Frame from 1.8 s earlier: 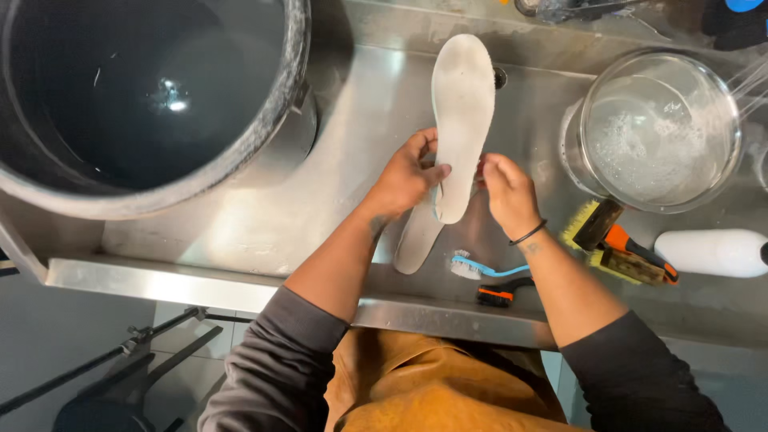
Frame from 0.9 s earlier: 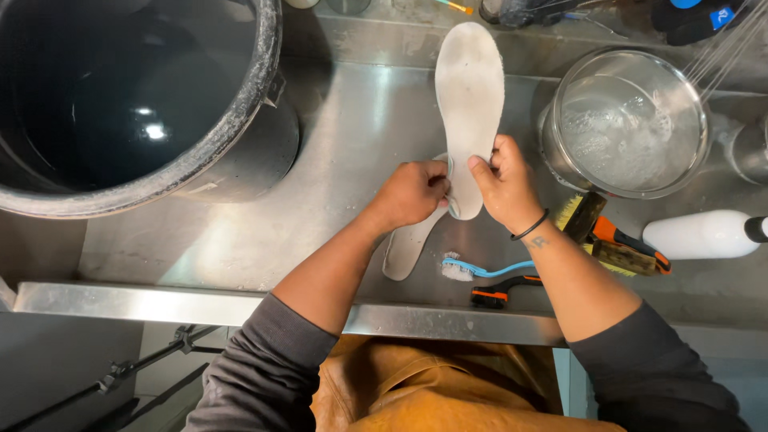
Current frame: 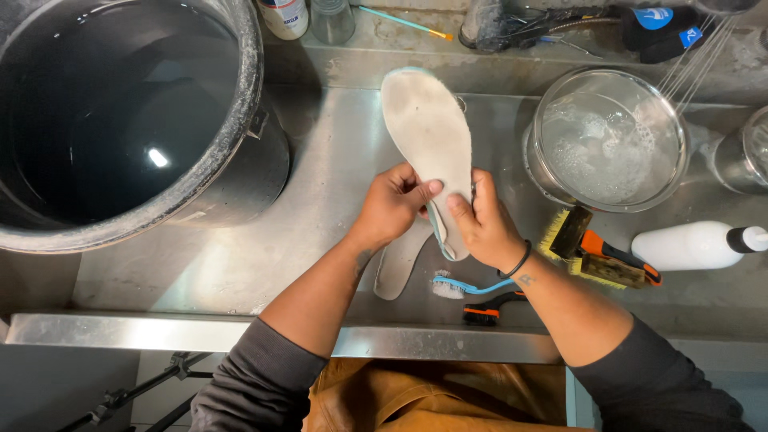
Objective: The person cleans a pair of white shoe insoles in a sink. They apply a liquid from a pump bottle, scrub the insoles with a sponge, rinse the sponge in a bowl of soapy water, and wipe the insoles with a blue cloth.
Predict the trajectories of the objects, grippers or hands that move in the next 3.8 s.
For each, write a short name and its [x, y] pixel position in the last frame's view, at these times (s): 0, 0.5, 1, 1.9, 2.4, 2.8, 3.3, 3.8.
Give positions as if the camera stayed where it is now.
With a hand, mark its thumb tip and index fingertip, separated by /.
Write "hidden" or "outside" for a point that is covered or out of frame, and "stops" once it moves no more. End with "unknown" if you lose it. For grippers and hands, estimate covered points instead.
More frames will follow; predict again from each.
white insole with peeling heel edge: [434, 154] [439, 142] [447, 151] [483, 158] [478, 151] [482, 160] [494, 153] [496, 152]
left hand: [442, 182]/[433, 189] [448, 187]/[441, 167] [449, 205]/[439, 148] [457, 219]/[458, 214] [459, 216]/[460, 216] [447, 200]/[445, 201] [454, 223]/[453, 221] [445, 211]/[452, 209]
right hand: [445, 197]/[450, 179] [422, 217]/[436, 220] [436, 228]/[438, 234] [479, 181]/[476, 201] [470, 193]/[456, 193] [479, 171]/[472, 178] [494, 158]/[487, 170] [481, 166]/[485, 170]

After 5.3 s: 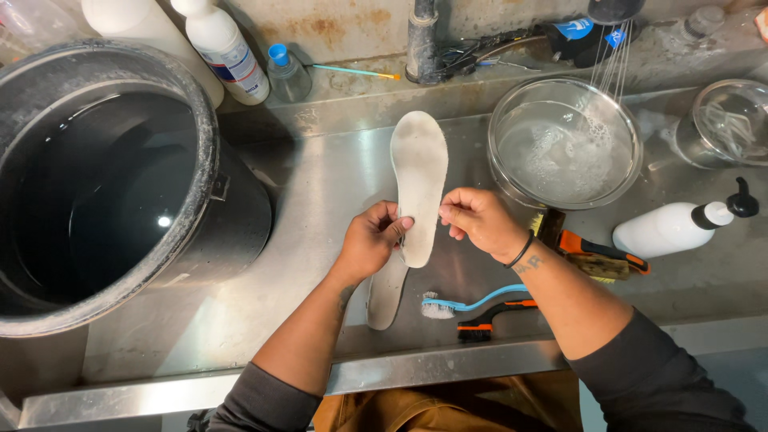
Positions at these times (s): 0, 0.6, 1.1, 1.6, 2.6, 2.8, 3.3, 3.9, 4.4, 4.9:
white insole with peeling heel edge: [419, 186] [415, 187] [410, 185] [407, 180] [409, 180] [415, 191] [435, 276] stops
left hand: [413, 220]/[407, 222] [409, 218]/[404, 219] [407, 215]/[401, 216] [403, 211]/[399, 213] [405, 213]/[401, 215] [411, 229]/[405, 229] [406, 281]/[404, 280] [410, 283]/[405, 282] [409, 285]/[405, 284] [409, 291]/[407, 287]
right hand: [443, 209]/[441, 212] [439, 215]/[439, 215] [436, 222]/[435, 224] [438, 225]/[435, 226] [441, 213]/[439, 218] [462, 202]/[464, 199] [446, 181]/[456, 170] [428, 121]/[421, 117] [431, 152]/[424, 128] [420, 176]/[408, 159]

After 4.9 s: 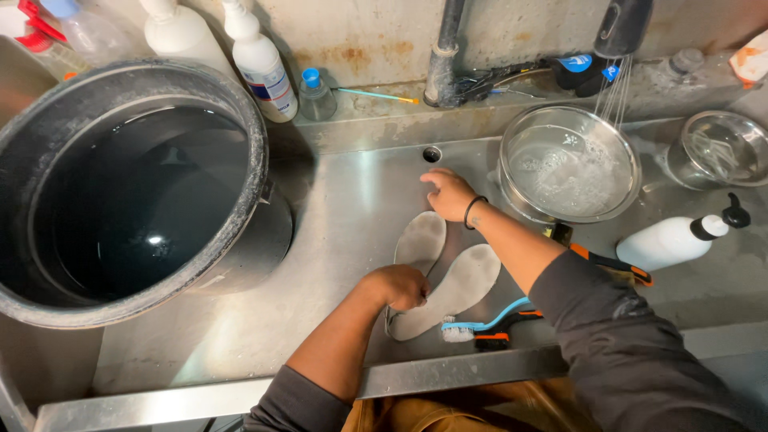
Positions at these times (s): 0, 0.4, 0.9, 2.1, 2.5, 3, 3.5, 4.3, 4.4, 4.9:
white insole with peeling heel edge: [454, 292] [448, 290] [458, 264] [469, 252] [458, 251] stops
white insole with gray stains: [418, 252] [418, 252] [418, 252] [426, 255] [443, 227] [450, 220] [434, 213] [422, 213] stops
left hand: [426, 303]/[422, 300] [422, 289]/[420, 289] [443, 260]/[452, 255] [402, 244]/[400, 233] [408, 217]/[404, 209] [417, 216]/[410, 207] [398, 209]/[388, 201] [390, 210]/[383, 202] stops
right hand: [434, 194]/[422, 178] [487, 270]/[478, 241] [478, 226]/[479, 204] [482, 255]/[480, 244] [464, 235]/[465, 234] [453, 240]/[454, 246] [442, 254]/[438, 256] [452, 240]/[450, 246] [457, 238]/[453, 248] [442, 250]/[440, 250]

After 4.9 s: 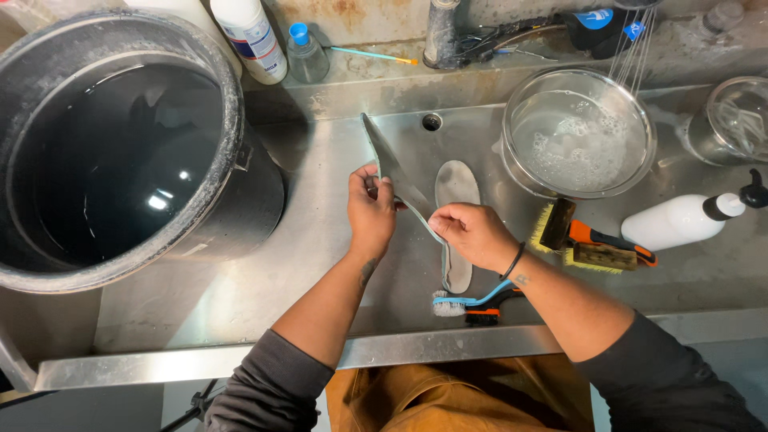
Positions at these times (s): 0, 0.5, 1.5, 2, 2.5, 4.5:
white insole with gray stains: [401, 180] [402, 180] [406, 193] [417, 228] [417, 241] [421, 242]
left hand: [384, 178]/[377, 171] [382, 178]/[376, 170] [395, 187]/[388, 180] [404, 217]/[404, 205] [396, 236]/[399, 221] [405, 236]/[395, 235]
right hand: [436, 221]/[433, 222] [447, 209]/[444, 218] [430, 224]/[429, 222] [465, 87]/[462, 100] [440, 140]/[435, 133] outside

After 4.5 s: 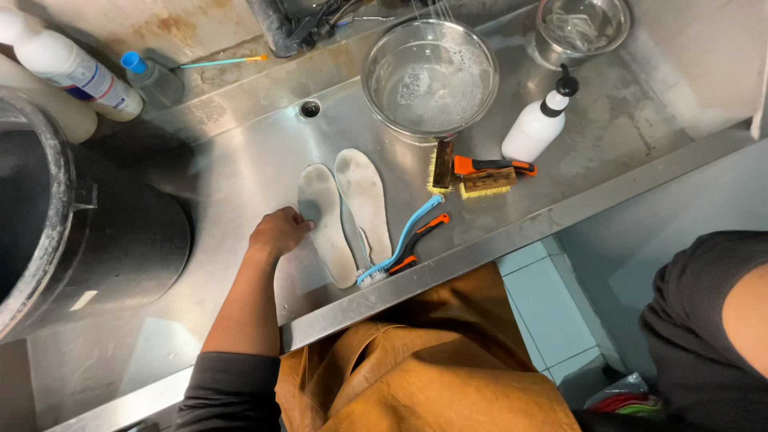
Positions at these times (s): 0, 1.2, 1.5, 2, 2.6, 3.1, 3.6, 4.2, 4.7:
white insole with gray stains: [326, 226] [326, 226] [326, 226] [326, 226] [312, 223] [316, 224] [311, 214] [317, 218] [315, 220]
white pump bottle: [535, 128] [535, 128] [535, 128] [544, 123] [428, 201] [427, 211] [407, 194] [366, 213] [354, 207]
left hand: [308, 228]/[301, 229] [304, 223]/[299, 224] [302, 224]/[294, 229] [305, 222]/[296, 227] [290, 211]/[284, 216] [290, 214]/[289, 216] [288, 203]/[287, 203] [292, 212]/[286, 209] [286, 214]/[283, 212]
right hand: [699, 214]/[699, 199] [603, 44]/outside [579, 54]/outside [565, 104]/[605, 75] [378, 175]/[367, 144] [364, 184]/[360, 163] [353, 161]/[349, 133] [304, 186]/[301, 158] [292, 169]/[294, 150]

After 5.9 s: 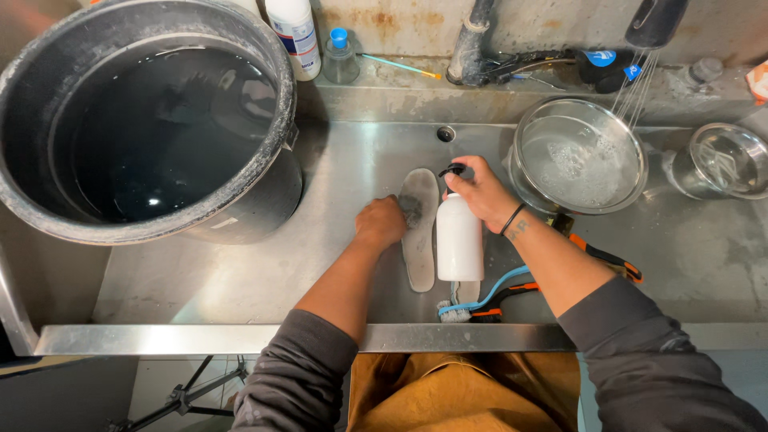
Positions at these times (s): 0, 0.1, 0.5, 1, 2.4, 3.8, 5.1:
white pump bottle: [460, 235] [458, 241] [463, 240] [537, 252] [510, 269] [426, 205] [399, 219]
blue brush with white bristles: [486, 298] [486, 298] [486, 298] [486, 298] [486, 298] [459, 262] [544, 268]
left hand: [399, 216]/[391, 213] [397, 215]/[391, 213] [400, 216]/[393, 213] [405, 216]/[392, 210] [406, 218]/[397, 213] [439, 224]/[408, 152] [404, 245]/[404, 179]
right hand: [441, 176]/[450, 162] [439, 184]/[446, 172] [449, 182]/[455, 172] [514, 193]/[510, 176] [491, 222]/[489, 203] [469, 217]/[465, 200] [583, 239]/[571, 241]

